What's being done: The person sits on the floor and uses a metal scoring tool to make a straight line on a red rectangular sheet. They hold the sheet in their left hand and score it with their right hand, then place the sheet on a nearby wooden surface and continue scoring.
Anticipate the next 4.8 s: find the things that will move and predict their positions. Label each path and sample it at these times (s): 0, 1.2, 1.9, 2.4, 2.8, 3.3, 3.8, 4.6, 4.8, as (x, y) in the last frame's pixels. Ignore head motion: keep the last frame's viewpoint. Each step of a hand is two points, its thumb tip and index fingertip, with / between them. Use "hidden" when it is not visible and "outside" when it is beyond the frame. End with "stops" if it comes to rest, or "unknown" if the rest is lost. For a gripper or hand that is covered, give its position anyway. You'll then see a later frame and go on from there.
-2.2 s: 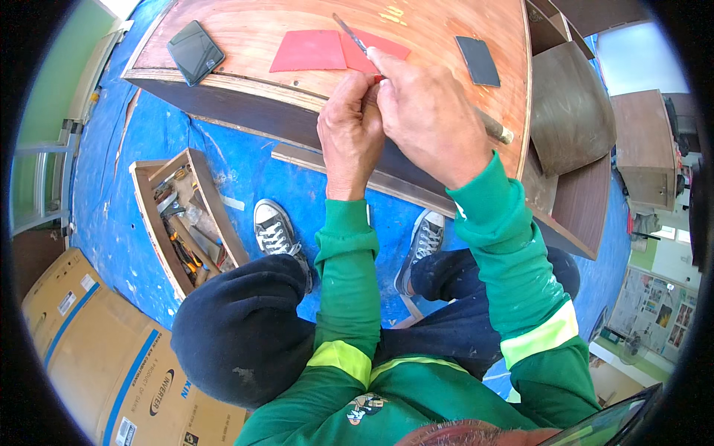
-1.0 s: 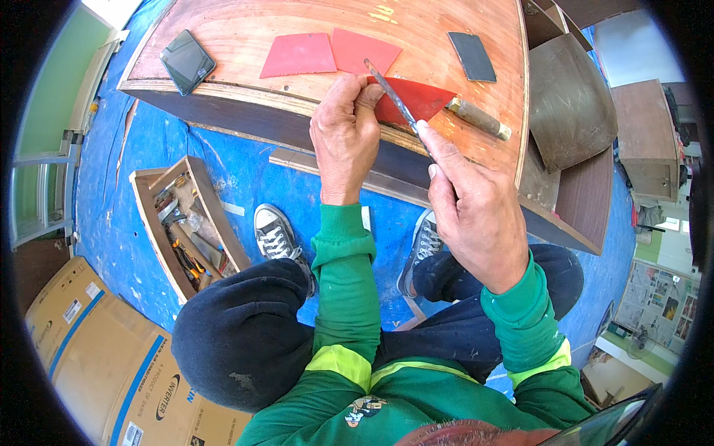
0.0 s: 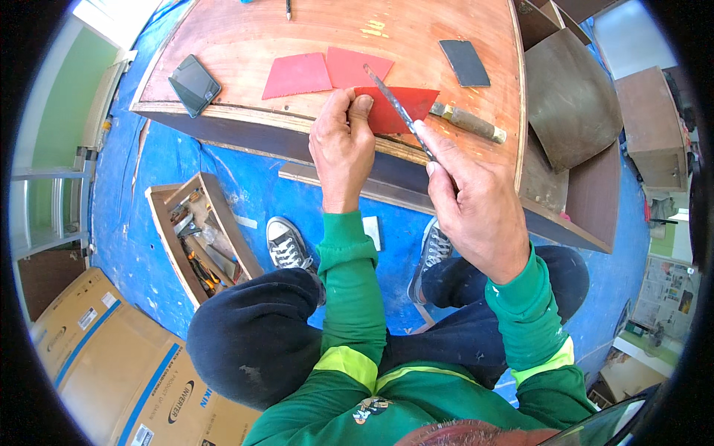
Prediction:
thin metal scoring tool: (399, 109) (392, 116) (394, 117) (394, 117) (395, 116) (391, 113) (349, 66) (398, 116) (397, 118)
right hand: (439, 168)/(421, 128) (431, 186)/(417, 133) (434, 186)/(419, 132) (434, 187)/(419, 134) (435, 187)/(420, 133) (434, 173)/(415, 128) (382, 124)/(373, 86) (432, 178)/(419, 128) (434, 181)/(419, 133)

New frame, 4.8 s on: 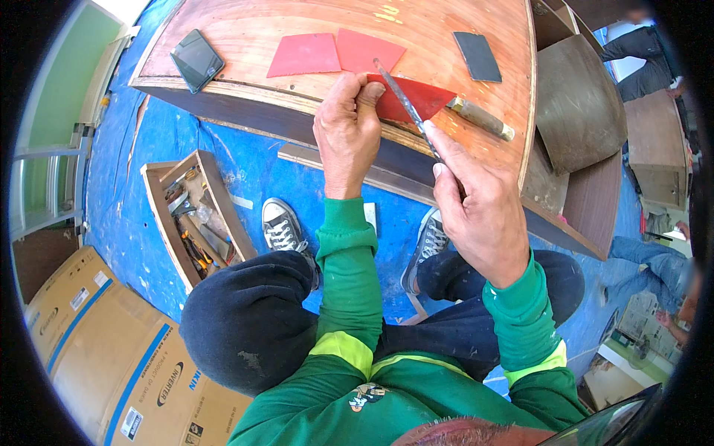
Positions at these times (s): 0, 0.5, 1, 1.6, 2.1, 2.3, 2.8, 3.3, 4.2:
red plastic sheet: (411, 97) (410, 97) (411, 98) (411, 98) (397, 101) (375, 79) (410, 97) (411, 97) (402, 97)
thin metal scoring tool: (408, 106) (408, 108) (411, 111) (410, 113) (367, 56) (354, 42) (416, 94) (409, 109) (408, 26)
right hand: (441, 173)/(430, 123) (443, 174)/(429, 127) (448, 175)/(432, 129) (446, 180)/(434, 127) (403, 120)/(393, 79) (381, 79)/(377, 52) (445, 156)/(435, 110) (445, 170)/(430, 127) (421, 71)/(419, 41)

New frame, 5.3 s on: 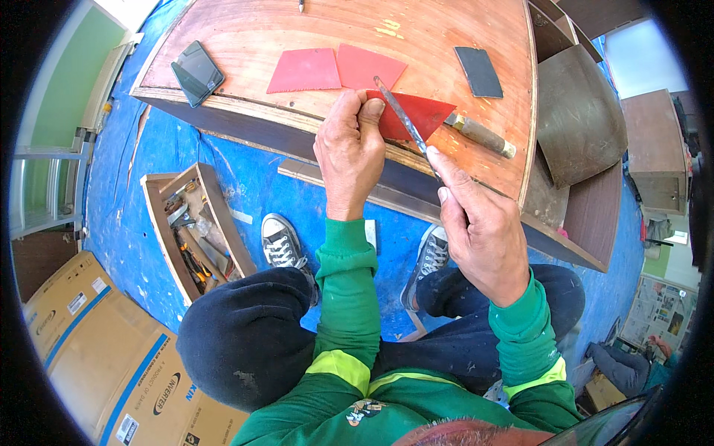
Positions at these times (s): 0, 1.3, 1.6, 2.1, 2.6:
red plastic sheet: (411, 115) (412, 115) (413, 116) (411, 115) (387, 112)
thin metal scoring tool: (407, 122) (410, 125) (410, 124) (401, 113) (361, 57)
right hand: (447, 194)/(433, 146) (454, 199)/(439, 154) (455, 200)/(440, 154) (443, 184)/(425, 135) (398, 117)/(386, 76)

